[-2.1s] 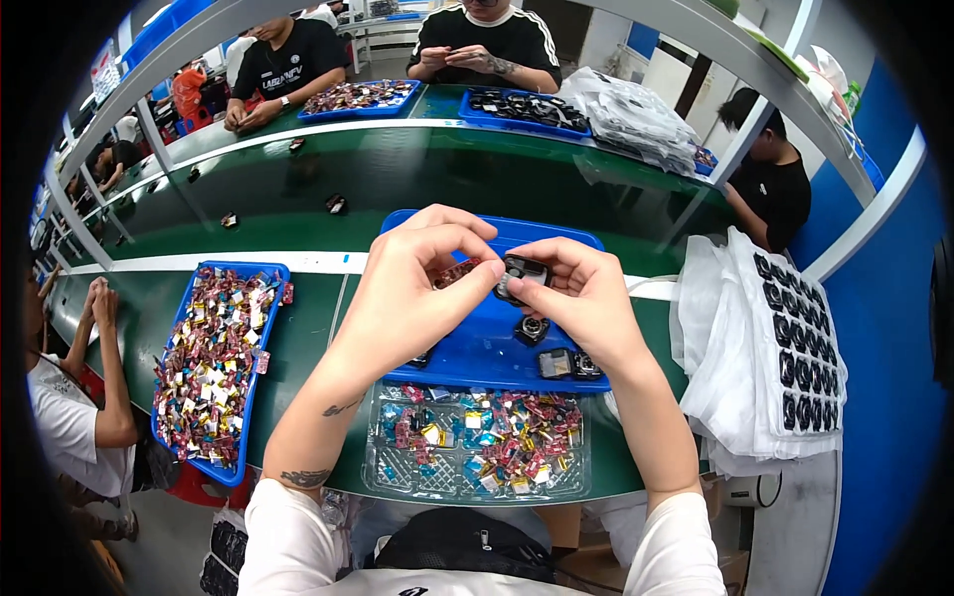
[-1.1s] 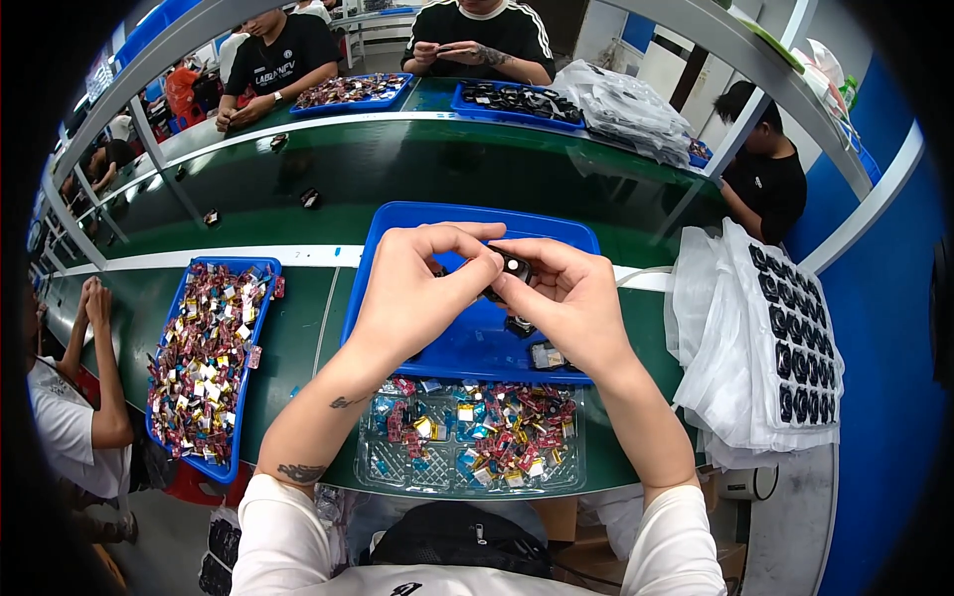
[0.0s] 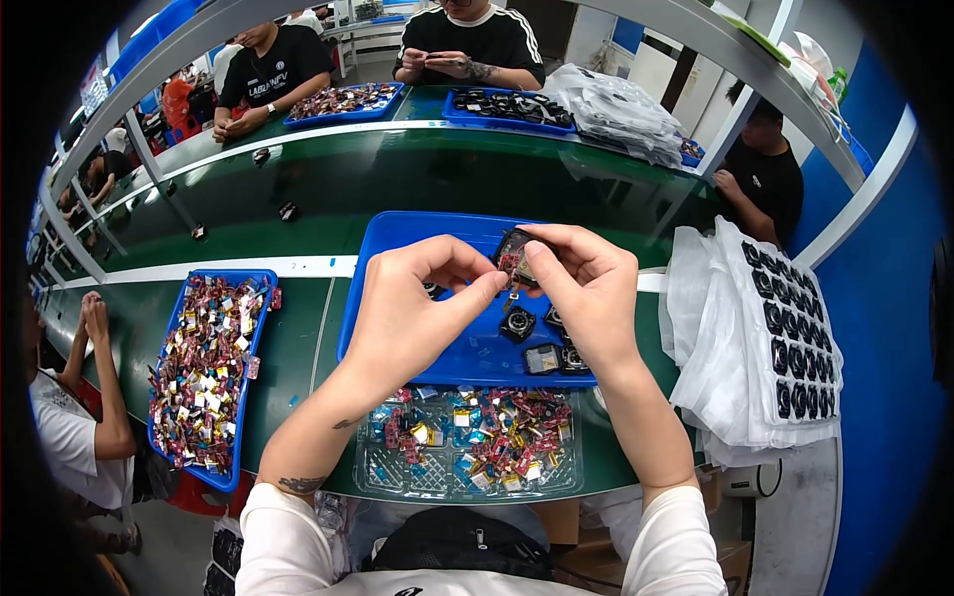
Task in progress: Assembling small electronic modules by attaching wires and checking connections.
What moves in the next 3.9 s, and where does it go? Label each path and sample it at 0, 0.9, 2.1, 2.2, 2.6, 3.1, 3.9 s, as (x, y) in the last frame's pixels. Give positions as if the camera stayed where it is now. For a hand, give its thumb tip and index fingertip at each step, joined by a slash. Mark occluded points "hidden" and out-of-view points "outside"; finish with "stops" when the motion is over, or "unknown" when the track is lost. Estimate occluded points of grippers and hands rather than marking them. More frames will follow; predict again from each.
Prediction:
black square plastic housing: (517, 253) (542, 274) hidden hidden hidden hidden hidden
red circuit board with wired battery: (510, 268) (525, 288) hidden hidden hidden hidden hidden
left hand: (495, 282)/(487, 268) (529, 290)/(524, 272) (400, 192)/(387, 197) (407, 195)/(392, 192) (464, 215)/(445, 194) (544, 216)/(535, 196) (469, 414)/(461, 403)
right hand: (531, 247)/(519, 228) (541, 272)/(535, 251) (589, 235)/(587, 215) (586, 234)/(585, 214) (641, 223)/(640, 208) (649, 220)/(646, 203) (562, 267)/(562, 252)

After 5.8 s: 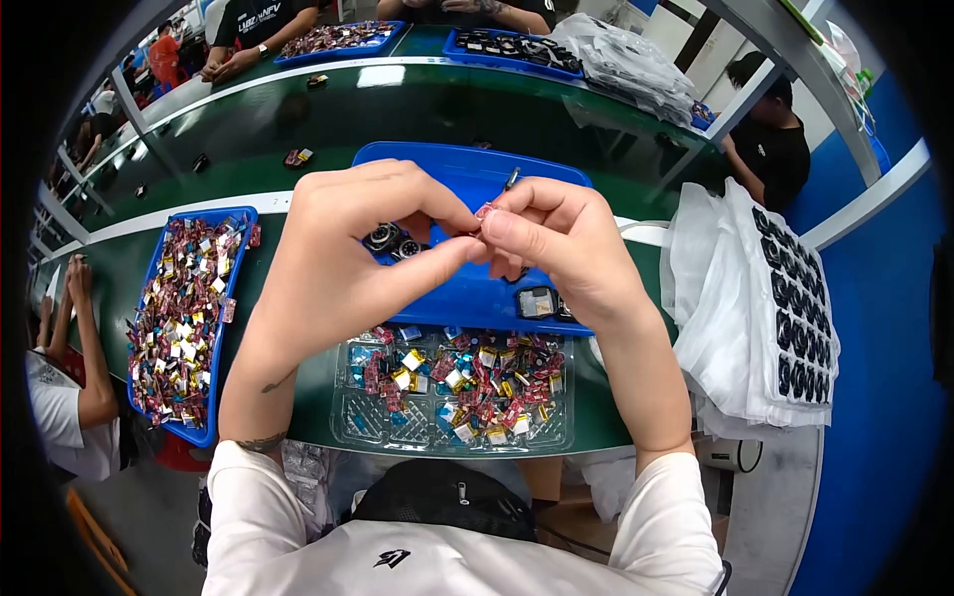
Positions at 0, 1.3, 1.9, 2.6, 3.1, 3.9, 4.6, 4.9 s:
red circuit board with wired battery: (489, 215) (476, 218) (467, 198) (429, 201) (420, 202) (422, 206) (389, 186) (391, 185)
left hand: (461, 260)/(461, 224) (453, 210)/(442, 218) (453, 210)/(437, 195) (470, 213)/(461, 209) (467, 209)/(461, 212) (470, 208)/(467, 213) (424, 190)/(421, 197) (431, 191)/(427, 198)
right hand: (488, 219)/(477, 217) (496, 213)/(494, 207) (518, 200)/(505, 175) (512, 202)/(503, 193) (507, 209)/(499, 207) (501, 228)/(499, 219) (490, 314)/(487, 311) (504, 268)/(503, 229)

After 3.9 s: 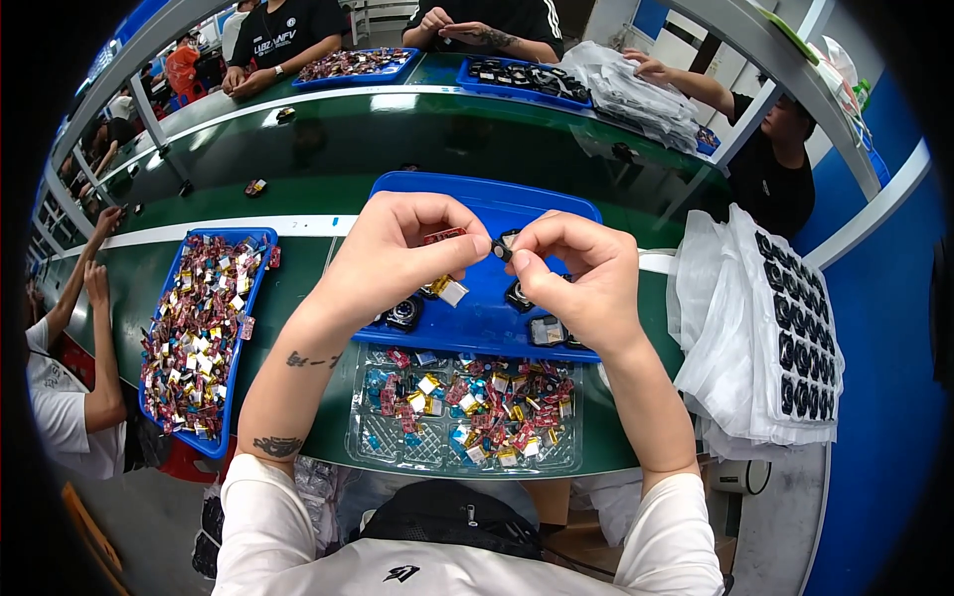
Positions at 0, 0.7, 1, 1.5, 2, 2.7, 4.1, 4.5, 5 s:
red circuit board with wired battery: (441, 238) (410, 222) (411, 220) (424, 222) (449, 241) (448, 243) (504, 239) (512, 243) (513, 249)
black square plastic housing: (519, 297) (522, 293) (523, 292) (528, 264) (503, 242) (499, 250) (526, 229) (533, 232) (530, 242)
left hand: (486, 242)/(483, 246) (444, 225)/(441, 231) (451, 226)/(446, 232) (468, 229)/(462, 232) (485, 237)/(488, 241) (479, 240)/(482, 242) (499, 356)/(481, 340) (496, 260)/(486, 254) (503, 253)/(495, 259)
right hand: (514, 260)/(513, 252) (502, 341)/(500, 338) (516, 297)/(515, 259) (529, 277)/(522, 248) (495, 251)/(486, 212) (494, 250)/(480, 217) (536, 215)/(524, 195) (538, 222)/(526, 198) (526, 243)/(516, 220)

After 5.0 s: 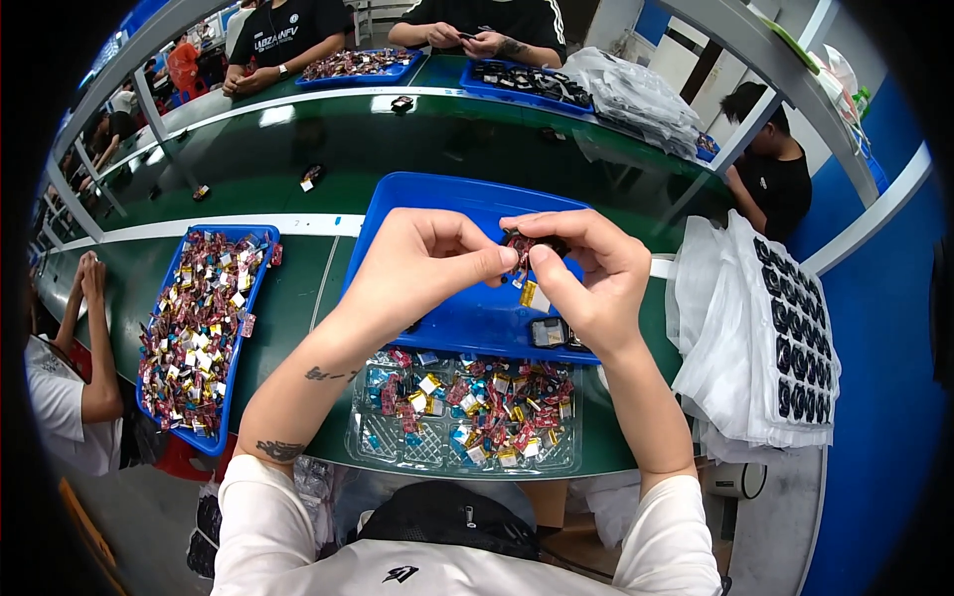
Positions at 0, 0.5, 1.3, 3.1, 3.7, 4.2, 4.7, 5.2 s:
red circuit board with wired battery: (520, 253) (542, 262) (593, 201) hidden (534, 194) (534, 194) hidden hidden
black square plastic housing: (538, 247) (551, 252) (601, 203) (534, 193) (534, 193) (534, 193) (534, 193) hidden
red circuit board with wired battery: hidden hidden hidden hidden (494, 314) (508, 314) (514, 336) (481, 303)
left hand: (509, 258)/(501, 263) (516, 303)/(494, 298) (544, 388)/(528, 353) (501, 340)/(499, 307) (478, 295)/(481, 275) (487, 306)/(491, 297) (488, 342)/(518, 316) (484, 308)/(491, 294)
right hand: (532, 248)/(523, 225) (544, 244)/(536, 236) (605, 200)/(607, 199) (430, 442)/(400, 407) (514, 291)/(482, 287) (504, 322)/(509, 292) (528, 308)/(516, 296) (522, 308)/(514, 304)

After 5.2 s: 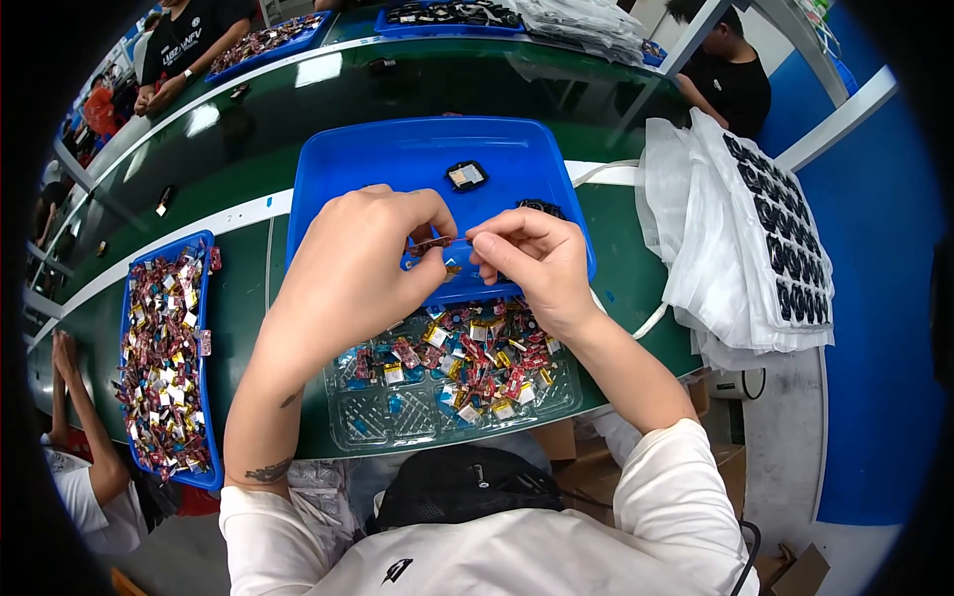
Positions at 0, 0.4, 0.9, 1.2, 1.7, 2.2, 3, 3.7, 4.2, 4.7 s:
red circuit board with wired battery: (431, 246) (419, 235) (438, 251) (418, 231) (427, 244) (397, 225) (440, 236) stops
black square plastic housing: (531, 207) (531, 207) (531, 207) (531, 207) (531, 207) (526, 220) (488, 233) (480, 248) stops
left hand: (436, 251)/(440, 234) (452, 232)/(440, 237) (481, 263)/(472, 260) (456, 234)/(443, 237) (468, 262)/(463, 264) (442, 238)/(434, 240) (460, 233)/(449, 232) (456, 240)/(443, 239) stops
right hand: (479, 242)/(469, 239) (483, 241)/(480, 225) (490, 250)/(486, 225) (493, 239)/(482, 231) (495, 261)/(489, 261) (507, 234)/(507, 209) (477, 243)/(464, 211) (466, 255)/(452, 231) stops

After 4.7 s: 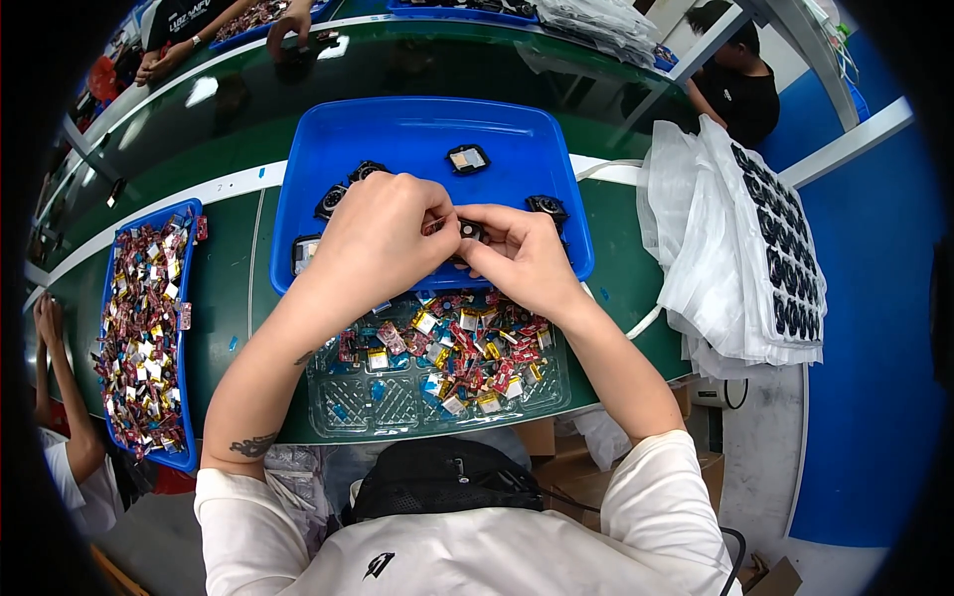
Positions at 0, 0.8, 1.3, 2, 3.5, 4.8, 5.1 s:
red circuit board with wired battery: (434, 225) (444, 232) (460, 229) (478, 221) (499, 93) hidden hidden
black square plastic housing: (471, 234) (473, 225) (476, 216) (492, 208) (506, 83) (454, 93) (454, 93)
left hand: (447, 223)/(439, 223) (452, 212)/(444, 210) (455, 211)/(441, 204) (472, 217)/(458, 222) (439, 200)/(423, 184) (446, 235)/(448, 218) (444, 237)/(462, 194)
right hand: (463, 243)/(449, 215) (468, 225)/(450, 201) (480, 209)/(461, 193) (495, 201)/(483, 185) (506, 76)/(510, 74) (475, 251)/(463, 243) (477, 249)/(476, 227)

